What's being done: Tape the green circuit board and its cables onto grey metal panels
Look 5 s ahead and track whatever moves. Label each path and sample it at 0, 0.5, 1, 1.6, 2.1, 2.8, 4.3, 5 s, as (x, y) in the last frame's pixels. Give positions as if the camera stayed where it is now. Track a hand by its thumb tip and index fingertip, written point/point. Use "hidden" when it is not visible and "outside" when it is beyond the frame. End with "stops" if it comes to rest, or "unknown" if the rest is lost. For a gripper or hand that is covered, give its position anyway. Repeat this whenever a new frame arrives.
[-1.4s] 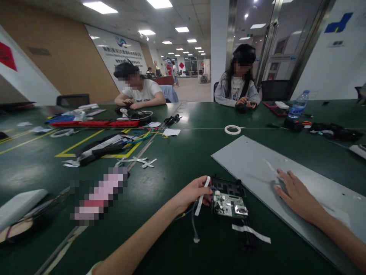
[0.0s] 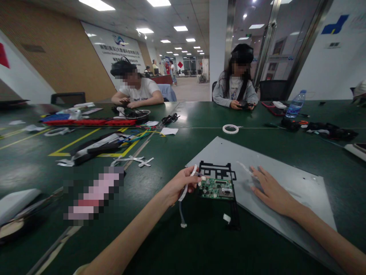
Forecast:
green circuit board on black bracket with cables: (217, 187) (216, 190) (214, 190) (216, 191) (218, 190) (222, 195) (218, 173) (218, 173)
grey metal panel: (263, 187) (242, 187) (227, 189) (228, 188) (230, 187) (231, 186) (230, 181) (230, 181)
white tape strip: (227, 218) (224, 224) (216, 221) (218, 222) (219, 223) (224, 236) (243, 232) (243, 232)
white tape strip: (245, 168) (245, 168) (245, 168) (233, 164) (245, 158) (251, 156) (245, 155) (219, 196)
left hand: (203, 180)/(203, 174) (205, 182)/(205, 176) (204, 182)/(205, 176) (205, 182)/(206, 175) (205, 192)/(210, 176) (208, 194)/(214, 175) (189, 161)/(187, 151) (188, 169)/(188, 158)
right hand: (253, 189)/(250, 173) (245, 192)/(239, 171) (236, 190)/(229, 171) (236, 186)/(233, 171) (244, 176)/(245, 165) (251, 175)/(253, 161) (249, 176)/(248, 161) (249, 257)/(232, 218)

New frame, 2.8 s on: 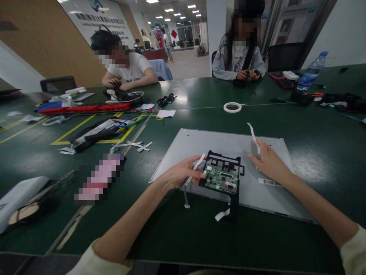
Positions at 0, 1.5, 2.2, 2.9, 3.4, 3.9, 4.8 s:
green circuit board on black bracket with cables: (221, 177) (217, 155) (217, 155) (217, 155) (217, 155) (217, 155) (219, 165)
grey metal panel: (230, 168) (229, 163) (229, 163) (228, 164) (228, 165) (222, 171) (227, 173)
white tape strip: (222, 215) (241, 211) (241, 211) (232, 221) (225, 229) (248, 155) (252, 153)
white tape strip: (253, 137) (247, 137) (217, 188) (219, 203) (213, 195) (252, 135) (258, 137)
left hand: (205, 177)/(212, 158) (186, 144)/(183, 134) (185, 152)/(185, 141) (185, 154)/(183, 142) (185, 156)/(182, 144) (187, 170)/(180, 150) (208, 179)/(211, 150)
right hand: (251, 156)/(254, 142) (249, 156)/(249, 141) (246, 237)/(230, 200) (240, 221)/(240, 214) (234, 225)/(233, 217) (256, 152)/(258, 147) (258, 152)/(262, 148)

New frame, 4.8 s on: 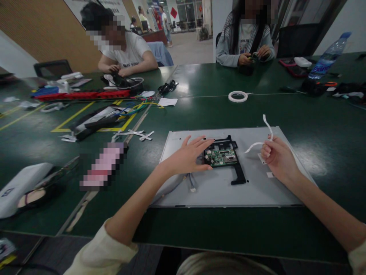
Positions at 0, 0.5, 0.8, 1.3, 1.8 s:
green circuit board on black bracket with cables: (222, 156) (225, 156) (225, 156) (230, 154) (230, 154)
white tape strip: (257, 144) (257, 142) (253, 144) (250, 157) (255, 160)
left hand: (211, 170)/(215, 141) (217, 171)/(221, 144) (217, 171)/(220, 144) (243, 157)/(248, 161) (243, 163)/(244, 173)
right hand: (265, 143)/(270, 140) (268, 142)/(273, 138) (266, 146)/(268, 140) (263, 158)/(265, 149) (269, 161)/(273, 151)

